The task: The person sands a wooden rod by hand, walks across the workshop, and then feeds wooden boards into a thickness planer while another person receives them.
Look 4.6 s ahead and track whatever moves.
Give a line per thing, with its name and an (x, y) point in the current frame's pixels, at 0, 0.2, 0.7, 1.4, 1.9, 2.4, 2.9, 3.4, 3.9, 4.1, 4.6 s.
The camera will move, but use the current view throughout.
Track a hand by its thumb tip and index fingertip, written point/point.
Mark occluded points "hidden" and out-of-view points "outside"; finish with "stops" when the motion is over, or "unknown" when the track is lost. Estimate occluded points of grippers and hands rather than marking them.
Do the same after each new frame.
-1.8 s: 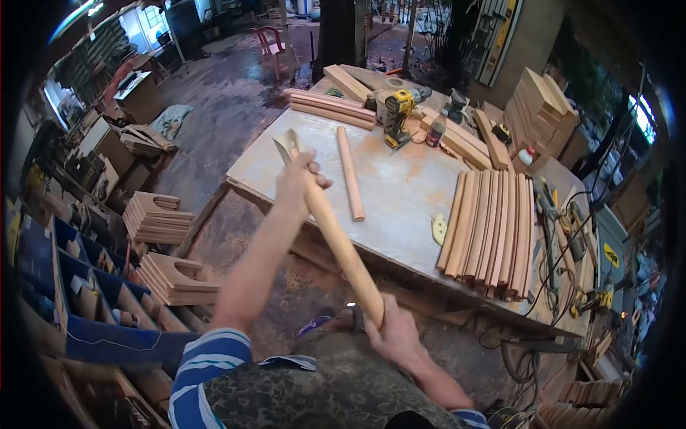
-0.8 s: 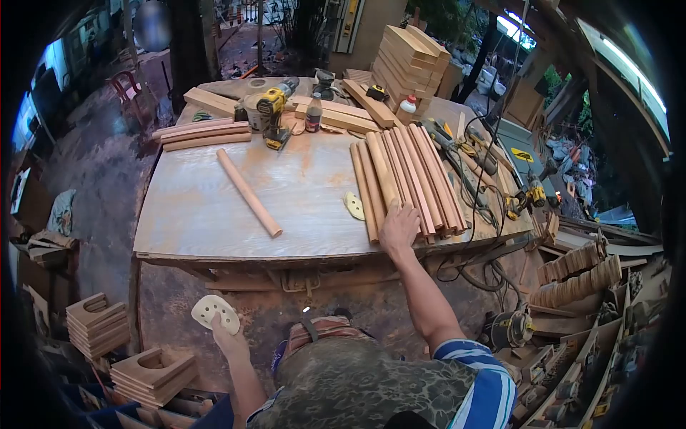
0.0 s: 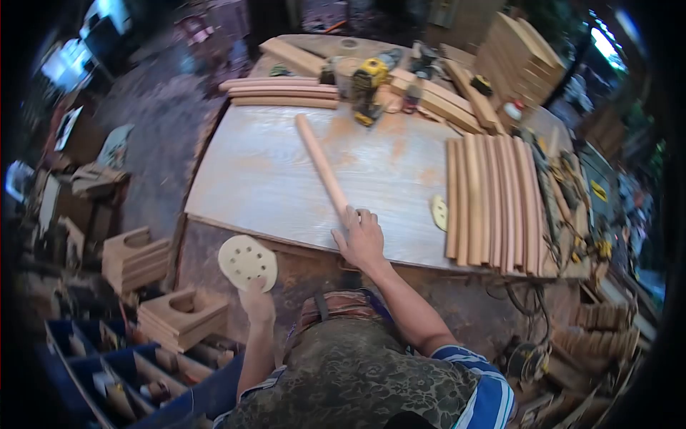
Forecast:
pinkish rounded wooden rod: (325, 172) (320, 165) (293, 182) (261, 192) (296, 242) (323, 288) (316, 268) (295, 225) (307, 250) (308, 259) (306, 249)
round sanding disc with holes: (248, 263) (243, 255) (270, 205) (243, 222) (298, 234) (291, 216) (259, 187) (292, 204) (254, 187) (252, 171) (239, 155)
left hand: (259, 280)/(254, 266) (254, 268)/(245, 251) (271, 216)/(288, 208) (232, 197)/(270, 197) (301, 217)/(301, 219) (299, 208)/(303, 204) (264, 177)/(271, 184) (285, 210)/(310, 202) (220, 171)/(272, 184) (256, 162)/(267, 174) (261, 159)/(269, 163)
right hand: (340, 231)/(348, 210) (336, 215)/(344, 195) (283, 246)/(294, 225) (257, 270)/(277, 241) (334, 331)/(347, 310) (363, 384)/(363, 372) (368, 362)/(379, 345) (336, 331)/(352, 317) (327, 343)/(338, 325) (325, 359)/(323, 339) (326, 333)/(338, 311)

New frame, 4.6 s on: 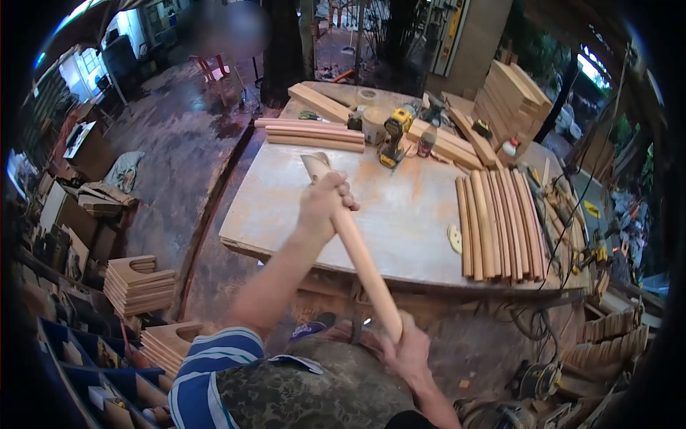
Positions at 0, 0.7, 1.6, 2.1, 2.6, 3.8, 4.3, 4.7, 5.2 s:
pinkish rounded wooden rod: (361, 261) (355, 259) (370, 274) (374, 268) (391, 254) (366, 216) (362, 217) (367, 218) (364, 248)
round sanding disc with holes: (320, 174) (304, 173) (333, 177) (324, 163) (388, 235) (372, 221) (362, 215) (370, 224) (331, 151)
left hand: (341, 178)/(344, 183) (323, 174)/(323, 179) (348, 182)/(344, 185) (350, 175)/(347, 177) (385, 231)/(391, 222) (393, 228)/(388, 227) (389, 238)/(380, 235) (395, 235)/(391, 238) (353, 163)/(343, 179)
right hand: (383, 330)/(394, 309) (391, 333)/(397, 315) (390, 365)/(383, 353) (399, 332)/(411, 321) (390, 359)/(390, 352) (399, 303)/(409, 294) (370, 343)/(373, 333) (376, 323)/(384, 317) (378, 358)/(383, 347)

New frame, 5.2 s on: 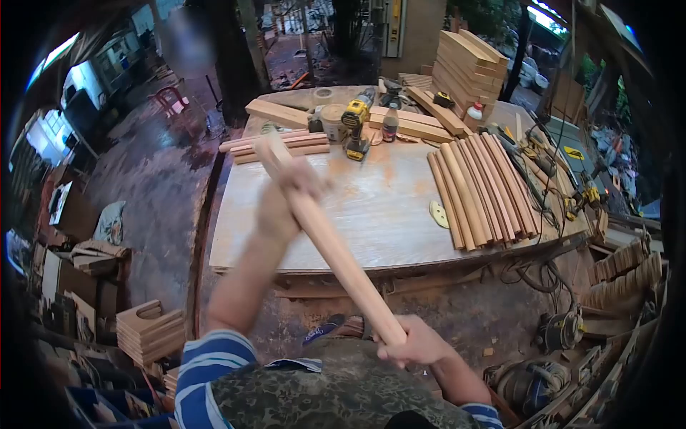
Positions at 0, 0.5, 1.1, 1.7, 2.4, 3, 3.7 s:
pinkish rounded wooden rod: (333, 249) (336, 252) (360, 248) (360, 261) (389, 196) (402, 185) (356, 289)
round sanding disc with holes: (278, 163) (272, 157) (292, 151) (317, 170) (393, 233) (394, 250) (357, 293)
left hand: (302, 169)/(296, 187) (298, 162)/(293, 171) (313, 158)/(311, 164) (327, 181)/(328, 189) (419, 258)/(412, 253) (412, 284)/(407, 274) (347, 282)/(361, 282)
right hand: (377, 352)/(381, 339) (379, 346)/(383, 328) (401, 330)/(406, 317) (402, 364)/(391, 361) (402, 335)/(396, 327) (388, 333)/(377, 313) (412, 245)/(403, 236)

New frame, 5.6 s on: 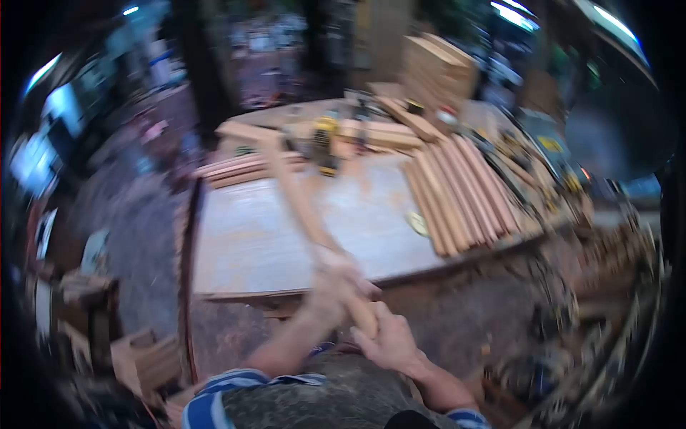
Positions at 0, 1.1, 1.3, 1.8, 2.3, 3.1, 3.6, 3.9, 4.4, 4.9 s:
pinkish rounded wooden rod: (316, 231) (286, 290) (304, 299) (292, 290) (261, 255) (298, 283) (366, 324) (438, 219) (446, 187) (449, 192)
round sanding disc with holes: (332, 263) (164, 242) (186, 238) (180, 226) (283, 268) (195, 213) (122, 228) (275, 288) (286, 315) (343, 250)
left hand: (344, 264)/(348, 270) (178, 237)/(183, 237) (197, 242)/(201, 238) (200, 230)/(205, 230) (269, 270)/(279, 261) (206, 212)/(217, 219) (114, 218)/(117, 227) (274, 279)/(276, 273) (291, 318)/(286, 308) (324, 246)/(322, 249)
right hand: (355, 333)/(364, 311) (346, 345)/(345, 328) (358, 365)/(359, 353) (355, 338)/(359, 323) (346, 356)/(339, 341) (367, 344)/(371, 331) (403, 355)/(410, 345) (445, 268)/(460, 260) (466, 226)/(470, 216) (399, 302)/(409, 280)

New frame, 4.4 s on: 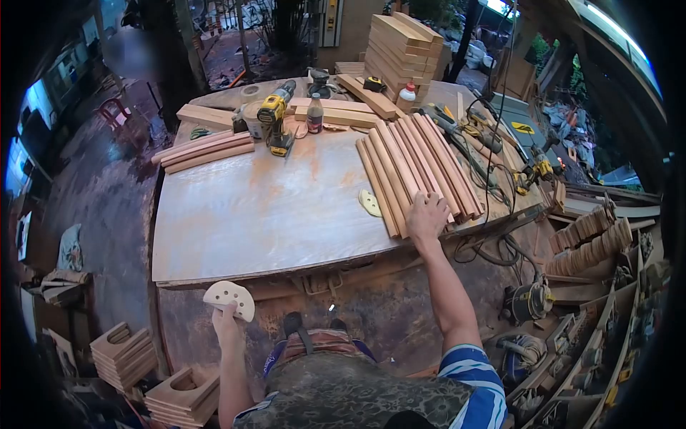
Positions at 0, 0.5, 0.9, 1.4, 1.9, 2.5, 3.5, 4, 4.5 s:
round sanding disc with holes: (229, 300) (290, 232) (290, 232) (290, 232) hidden hidden hidden hidden hidden
left hand: (233, 303)/(230, 292) (270, 228)/(271, 231) (204, 311)/(192, 308) (98, 347)/(96, 350) (68, 285)/(67, 290) (49, 203)/(46, 209) (61, 144)/(59, 146) (75, 125)/(75, 128) (88, 97)/(88, 98)
right hand: (418, 207)/(423, 196) (345, 287)/(354, 263) (274, 321)/(277, 301) (129, 287)/(127, 279) (76, 223)/(77, 218) (98, 190)/(99, 187) (88, 144)/(90, 142) (99, 126)/(101, 126) (109, 106)/(110, 106)

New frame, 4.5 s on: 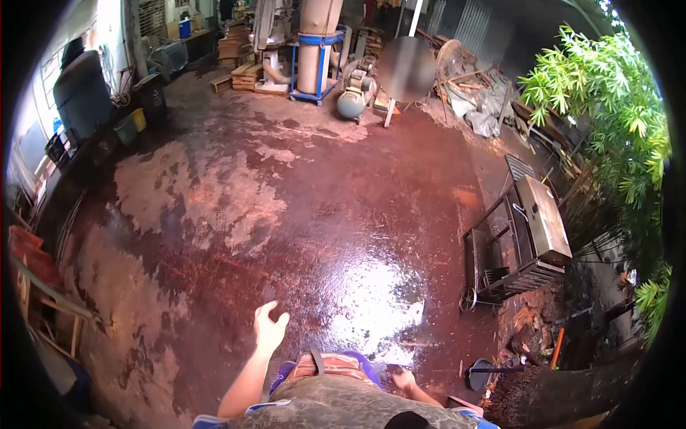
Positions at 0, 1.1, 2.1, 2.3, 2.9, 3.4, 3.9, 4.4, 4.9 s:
left hand: (285, 318)/(274, 306) (377, 98)/(373, 95) (423, 70)/(421, 69) (418, 66)/(416, 66) (398, 57)/(395, 57) (383, 44)/(381, 43) (378, 44)/(375, 42) (363, 38)/(361, 36) (361, 40)/(359, 39)
right hand: (390, 374)/(393, 372) (413, 170)/(415, 174) (439, 116)/(440, 118) (439, 120)/(440, 122) (413, 68)/(413, 68) (411, 70)/(411, 71) (394, 74)/(395, 74) (376, 52)/(376, 53) (376, 56)/(375, 56)

